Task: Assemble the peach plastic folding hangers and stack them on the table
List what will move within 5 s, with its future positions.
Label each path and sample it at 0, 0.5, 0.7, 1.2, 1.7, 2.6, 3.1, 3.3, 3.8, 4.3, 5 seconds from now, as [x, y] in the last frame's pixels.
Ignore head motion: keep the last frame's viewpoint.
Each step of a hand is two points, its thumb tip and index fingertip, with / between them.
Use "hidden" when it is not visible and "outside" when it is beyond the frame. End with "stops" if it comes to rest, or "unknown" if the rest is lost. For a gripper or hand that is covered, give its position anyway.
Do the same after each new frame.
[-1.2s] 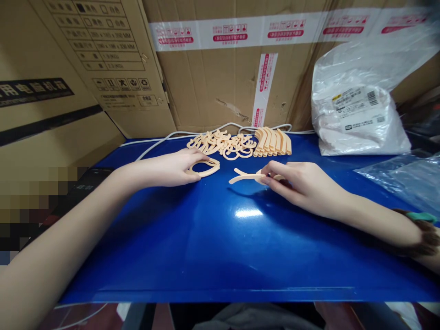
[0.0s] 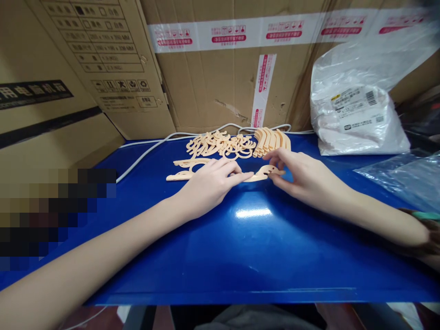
left hand: [237, 181]/[251, 177] [239, 185]/[246, 181] [240, 187]/[244, 178] [243, 190]/[245, 180] [242, 191]/[244, 181] [240, 190]/[243, 183] stops
right hand: [271, 174]/[265, 165] [268, 179]/[263, 173] [266, 179]/[264, 175] [269, 174]/[263, 173] [268, 176]/[261, 174] [280, 155]/[278, 147] [277, 154]/[276, 144] [278, 153]/[279, 146] [282, 146]/[285, 140] [292, 147]/[289, 145] [291, 148]/[299, 147]

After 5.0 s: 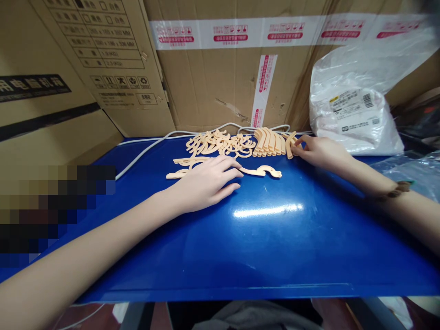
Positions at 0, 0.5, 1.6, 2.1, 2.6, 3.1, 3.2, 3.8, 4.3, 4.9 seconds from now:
peach curved hanger arm: [294, 140] [297, 140] [302, 142] [301, 142] [301, 142] [304, 143] [304, 142] [319, 129] [305, 144] [301, 146]
peach curved hanger arm: [295, 145] [298, 145] [301, 151] [301, 151] [300, 150] [303, 145] [303, 145] [318, 146] [305, 147] [303, 152]
right hand: [291, 148]/[298, 147] [298, 148]/[305, 149] [300, 144]/[317, 151] [299, 148]/[308, 145] [296, 147]/[306, 144] [306, 149]/[313, 148] [307, 148]/[313, 145] [333, 134]/[337, 139] [309, 150]/[314, 149] [300, 151]/[307, 153]

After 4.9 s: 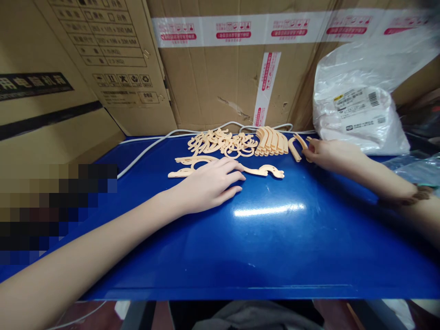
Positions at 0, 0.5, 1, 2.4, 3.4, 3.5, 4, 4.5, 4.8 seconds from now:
peach curved hanger arm: [305, 145] [311, 149] [320, 142] [257, 194] [258, 200] stops
peach curved hanger arm: [307, 151] [319, 147] [323, 144] [259, 188] [258, 193] stops
left hand: [241, 188]/[245, 183] [241, 190]/[245, 184] [240, 189]/[244, 183] [244, 192]/[242, 189] [250, 199]/[253, 194] stops
right hand: [304, 151]/[310, 152] [309, 155]/[319, 162] [314, 141]/[327, 150] [270, 199]/[264, 195] [269, 212]/[293, 202] [270, 211]/[295, 202] [262, 142]/[260, 138] [240, 146]/[241, 142] [242, 145]/[240, 145]

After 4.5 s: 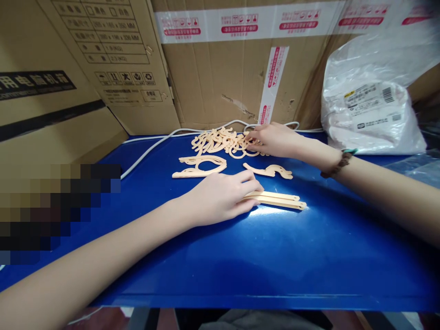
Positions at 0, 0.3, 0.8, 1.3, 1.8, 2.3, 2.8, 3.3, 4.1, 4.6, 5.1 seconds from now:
peach curved hanger arm: [271, 202] [271, 201] [270, 201] [270, 202] [271, 202] [271, 202] [271, 202] [271, 202] [281, 207] [284, 214] [289, 222]
peach curved hanger arm: [268, 194] [268, 195] [267, 194] [268, 195] [268, 195] [268, 195] [268, 195] [268, 195] [277, 201] [281, 204] [277, 205]
peach plastic hanger hook: hidden [249, 144] [249, 141] [264, 111] [270, 169] [273, 176] [266, 164] [275, 160] [270, 164] [266, 167] [268, 167]
left hand: [257, 201]/[260, 196] [258, 202]/[260, 196] [258, 202]/[260, 196] [259, 203]/[263, 197] [249, 175]/[246, 159] [252, 183]/[248, 177] [247, 176]/[246, 176] [265, 200]/[246, 194] [262, 212]/[254, 209] [264, 216]/[255, 209] [264, 216]/[257, 210]
right hand: [246, 145]/[246, 141] [248, 144]/[246, 145] [252, 136]/[247, 139] [269, 104]/[260, 111] [276, 160]/[272, 172] [281, 169]/[277, 173] [274, 178]/[271, 173] [269, 172]/[269, 176] [264, 174]/[262, 158] [262, 175]/[260, 162] [264, 179]/[260, 162]

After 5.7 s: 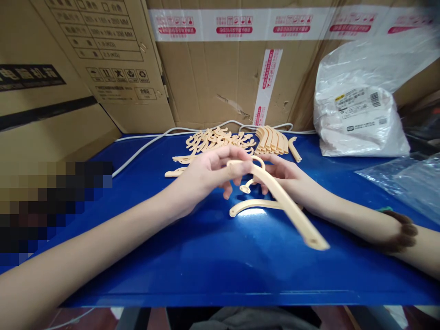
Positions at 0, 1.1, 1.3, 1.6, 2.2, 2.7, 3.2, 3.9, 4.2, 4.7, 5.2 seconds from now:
peach curved hanger arm: [280, 195] [229, 185] [232, 184] [239, 181] [244, 182] [247, 185] stops
peach plastic hanger hook: [256, 171] [260, 166] stops
left hand: [253, 165]/[250, 166] [245, 187]/[226, 196] [238, 188]/[226, 195] [241, 185]/[231, 190] [244, 190]/[240, 186] [250, 192]/[236, 194] [248, 195]/[237, 194] [243, 192]/[235, 191] [241, 193]/[232, 193] [246, 191]/[235, 191] [246, 194]/[236, 191]
right hand: [254, 181]/[252, 162] [256, 170]/[257, 155] [256, 170]/[257, 155] [258, 170]/[255, 154] [259, 171]/[251, 157] [257, 173]/[250, 158] [256, 174]/[250, 160] [258, 173]/[257, 159] [256, 175]/[258, 160] [258, 171]/[253, 153] [257, 173]/[249, 155]

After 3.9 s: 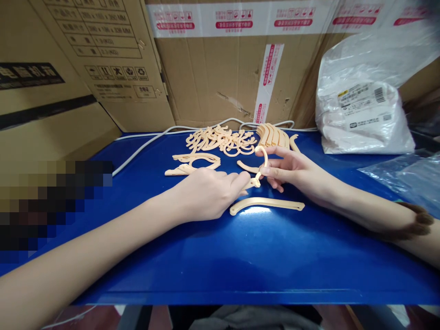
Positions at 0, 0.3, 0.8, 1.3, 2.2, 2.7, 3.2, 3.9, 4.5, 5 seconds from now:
left hand: [244, 191]/[235, 190] [242, 191]/[233, 191] [246, 189]/[235, 189] [247, 192]/[236, 190] [240, 193]/[233, 192] [241, 197]/[231, 198] stops
right hand: [259, 171]/[258, 157] [257, 173]/[259, 157] [259, 169]/[254, 151] [258, 171]/[249, 153] [262, 170]/[260, 149] [261, 171]/[253, 150] [257, 172]/[249, 154] [257, 171]/[251, 154] stops

